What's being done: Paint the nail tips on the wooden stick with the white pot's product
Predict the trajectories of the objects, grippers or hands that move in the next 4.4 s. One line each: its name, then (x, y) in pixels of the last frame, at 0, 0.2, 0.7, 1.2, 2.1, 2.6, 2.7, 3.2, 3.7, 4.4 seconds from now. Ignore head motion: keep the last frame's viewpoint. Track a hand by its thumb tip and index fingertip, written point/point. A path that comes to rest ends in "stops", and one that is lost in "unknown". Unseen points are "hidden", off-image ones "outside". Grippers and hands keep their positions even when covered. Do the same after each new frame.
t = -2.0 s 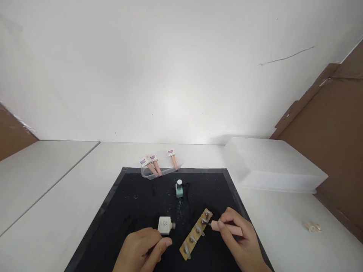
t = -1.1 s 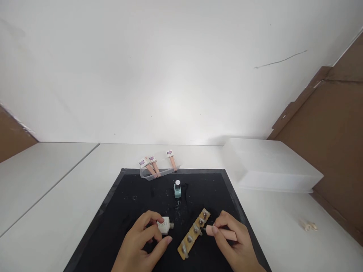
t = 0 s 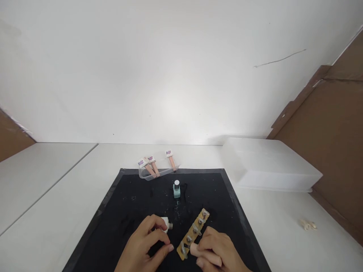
pink-handled nail polish brush: (203, 254) (201, 253) (200, 258) (201, 263) (200, 266) (201, 265) (201, 263) (202, 258) (202, 256) (201, 255)
left hand: (168, 240)/(167, 248) (168, 239)/(166, 249) (169, 237)/(171, 244) (167, 234)/(171, 238) (167, 231)/(170, 237) (168, 230)/(171, 233) (168, 230)/(171, 233) (166, 229)/(162, 244) (166, 228)/(165, 237) (165, 228)/(166, 231)
right hand: (199, 252)/(201, 257) (196, 254)/(194, 253) (194, 253)/(193, 261) (193, 260)/(200, 271) (199, 248)/outside (200, 245)/outside (200, 246)/outside (201, 251)/(203, 265) (203, 259)/(199, 256) (201, 261)/(198, 257)

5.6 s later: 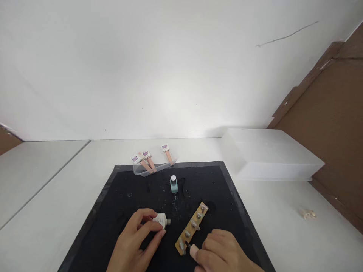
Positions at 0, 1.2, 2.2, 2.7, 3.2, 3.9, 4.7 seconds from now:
left hand: (160, 227)/(161, 232) (159, 228)/(163, 224) (157, 228)/(164, 224) (158, 229)/(165, 225) (160, 228)/(163, 229) (161, 231)/(154, 255) (149, 244)/(169, 227)
right hand: (196, 253)/(196, 259) (196, 257)/(197, 259) (198, 255)/(198, 260) (199, 254)/(198, 263) (199, 258)/(198, 264) stops

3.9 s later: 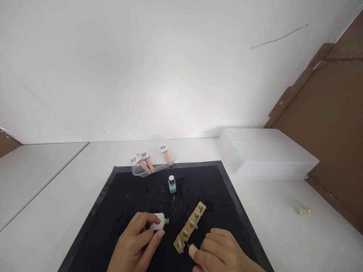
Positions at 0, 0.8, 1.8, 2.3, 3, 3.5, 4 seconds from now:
left hand: (159, 229)/(152, 253) (146, 241)/(167, 225) (156, 231)/(168, 236) (159, 236)/(166, 251) (163, 238)/(163, 256) (168, 241)/(168, 249) (167, 242)/(169, 247)

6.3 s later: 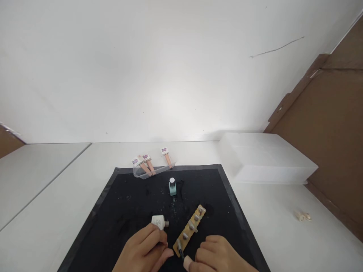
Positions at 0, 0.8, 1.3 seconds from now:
pink-handled nail polish brush: (191, 267) (192, 255) (194, 263)
left hand: (168, 242)/(167, 256) (168, 244)/(163, 271) (165, 244)/outside
right hand: (191, 254)/(194, 271) (190, 257)/(188, 258) (193, 260)/(195, 268)

